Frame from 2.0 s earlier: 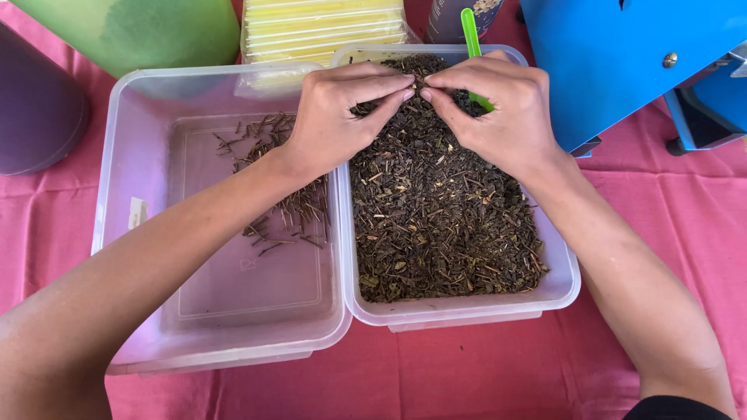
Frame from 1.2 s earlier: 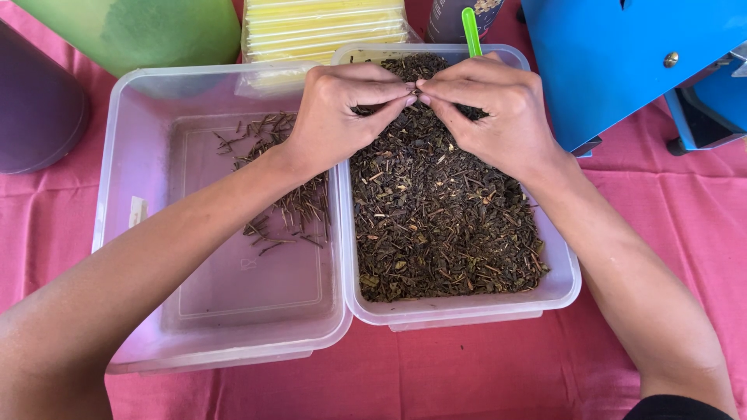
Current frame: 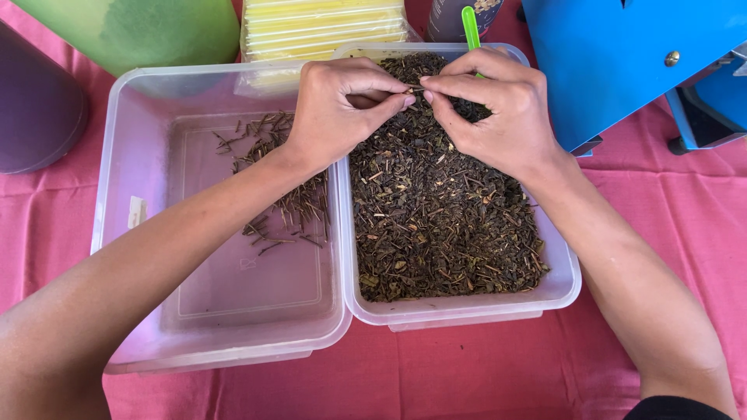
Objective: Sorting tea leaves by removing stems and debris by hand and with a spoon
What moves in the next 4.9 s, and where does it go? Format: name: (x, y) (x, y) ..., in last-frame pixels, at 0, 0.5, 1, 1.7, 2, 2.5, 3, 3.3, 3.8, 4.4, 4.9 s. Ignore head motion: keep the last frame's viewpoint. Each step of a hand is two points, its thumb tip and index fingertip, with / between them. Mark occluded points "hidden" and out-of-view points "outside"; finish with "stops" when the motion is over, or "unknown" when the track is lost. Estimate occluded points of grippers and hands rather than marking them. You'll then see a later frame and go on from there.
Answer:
left hand: (414, 96)/(413, 90) (413, 97)/(411, 85) (408, 92)/(413, 83) (412, 96)/(412, 88) (410, 94)/(411, 89) (413, 101)/(417, 94) (401, 92)/(415, 75) (397, 97)/(418, 89) (416, 97)/(419, 85) (414, 97)/(411, 105) (412, 99)/(410, 104)
right hand: (426, 83)/(419, 80) (431, 77)/(428, 77) (431, 75)/(433, 76) (427, 82)/(426, 81) (430, 81)/(429, 84) (418, 93)/(425, 91) (433, 74)/(439, 76) (430, 76)/(439, 78) (428, 77)/(435, 81) (428, 79)/(432, 85) (423, 89)/(429, 90)

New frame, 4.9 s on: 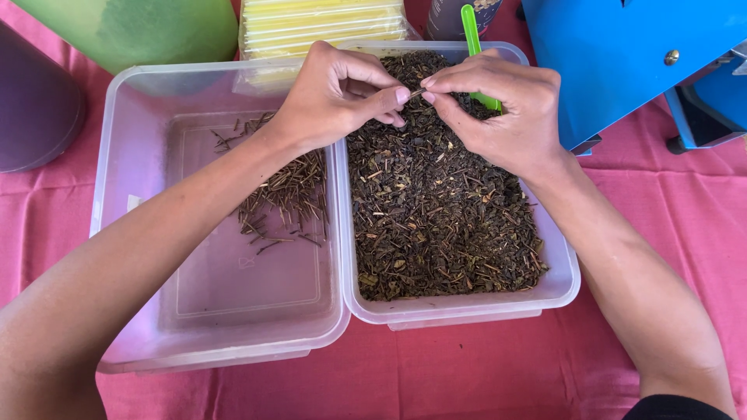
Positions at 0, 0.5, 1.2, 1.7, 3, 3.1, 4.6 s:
left hand: (412, 98)/(410, 103) (412, 100)/(414, 92) (411, 96)/(415, 82) (411, 95)/(415, 86) (413, 109)/(416, 99) (413, 101)/(414, 96) (422, 108)/(421, 98)

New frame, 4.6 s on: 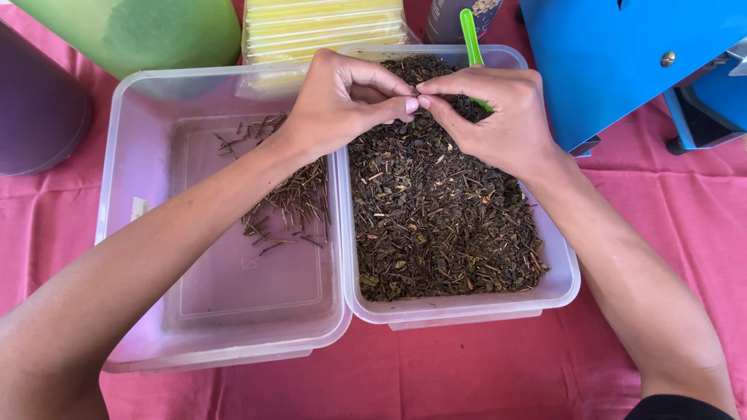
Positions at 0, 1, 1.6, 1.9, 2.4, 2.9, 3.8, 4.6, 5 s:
green plastic spoon: (475, 61) (475, 61) (475, 61) (475, 61) (475, 61) (475, 61) (475, 61) (474, 60) (491, 56)
small pale tea stem: (417, 96) (401, 47) (259, 167) hidden hidden hidden hidden hidden hidden
left hand: (421, 110)/(420, 101) (407, 51)/(403, 27) (251, 178)/(261, 173) (290, 133)/(292, 131) (386, 93)/(383, 95) (407, 76)/(413, 73) (409, 81)/(407, 67) (399, 81)/(400, 79) (396, 85)/(400, 80)
right hand: (420, 95)/(422, 89) (396, 61)/(394, 42) (273, 179)/(253, 171) (294, 140)/(285, 136) (423, 83)/(455, 87) (455, 65)/(446, 65) (413, 75)/(414, 71) (465, 65)/(478, 20) (482, 46)/(487, 38)

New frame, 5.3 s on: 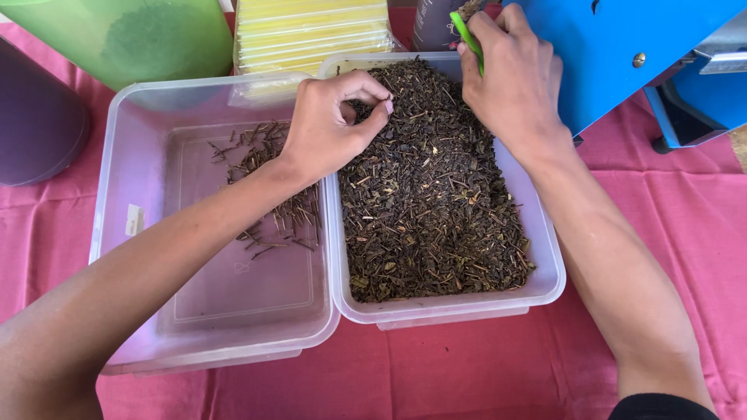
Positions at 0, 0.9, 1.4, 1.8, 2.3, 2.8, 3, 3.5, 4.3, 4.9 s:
green plastic spoon: (479, 58) (472, 72) (444, 60) (480, 79) (473, 89) (476, 90) (473, 91) (475, 77) (468, 115) (463, 82)
left hand: (385, 106)/(393, 103) (391, 112)/(397, 110) (386, 104)/(394, 100) (384, 104)/(391, 100) (381, 93)/(383, 94) (379, 98)/(381, 97) (376, 97)/(378, 98) (379, 94)/(382, 95) stops
right hand: (466, 48)/(474, 36) (460, 53)/(481, 83) (428, 46)/(467, 75) (473, 53)/(492, 41) (450, 65)/(476, 52) (451, 61)/(482, 46) (447, 65)/(474, 39) (465, 54)/(479, 54) (456, 112)/(468, 104) (467, 22)/(467, 79)

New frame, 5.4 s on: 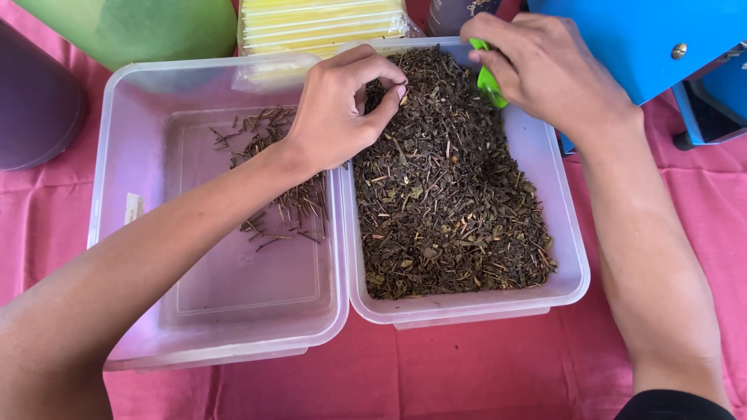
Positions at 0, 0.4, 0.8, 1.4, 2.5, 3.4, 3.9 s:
green plastic spoon: (488, 75) (507, 148) (497, 173) (483, 76) (491, 57) stops
small dark tea stems: (406, 84) (407, 84) (406, 84) (411, 87) (412, 78) (404, 68) (405, 71)
left hand: (400, 87)/(404, 86) (399, 90)/(406, 87) (398, 88)/(404, 88) (403, 90)/(410, 89) (405, 79)/(411, 75) (395, 71)/(397, 68) (398, 75)/(400, 75)
right hand: (472, 56)/(473, 44) (507, 135)/(505, 132) (483, 145)/(491, 145) (491, 40)/(493, 37) (437, 131)/(449, 125) (404, 134)/(407, 83) (425, 115)/(437, 106)

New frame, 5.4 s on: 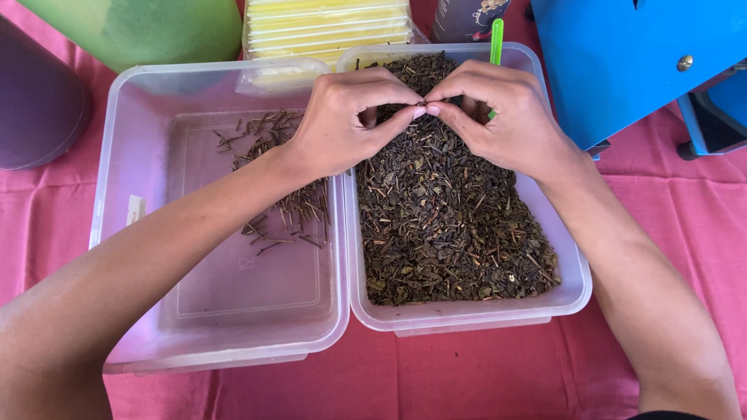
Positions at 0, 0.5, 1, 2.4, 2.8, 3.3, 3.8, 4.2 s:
right hand: (427, 104)/(427, 103) (482, 98)/(475, 97) (457, 137)/(451, 125) (445, 75)/(453, 71) (425, 115)/(431, 105) (428, 100)/(424, 87) (422, 114)/(427, 103) (427, 115)/(431, 108)

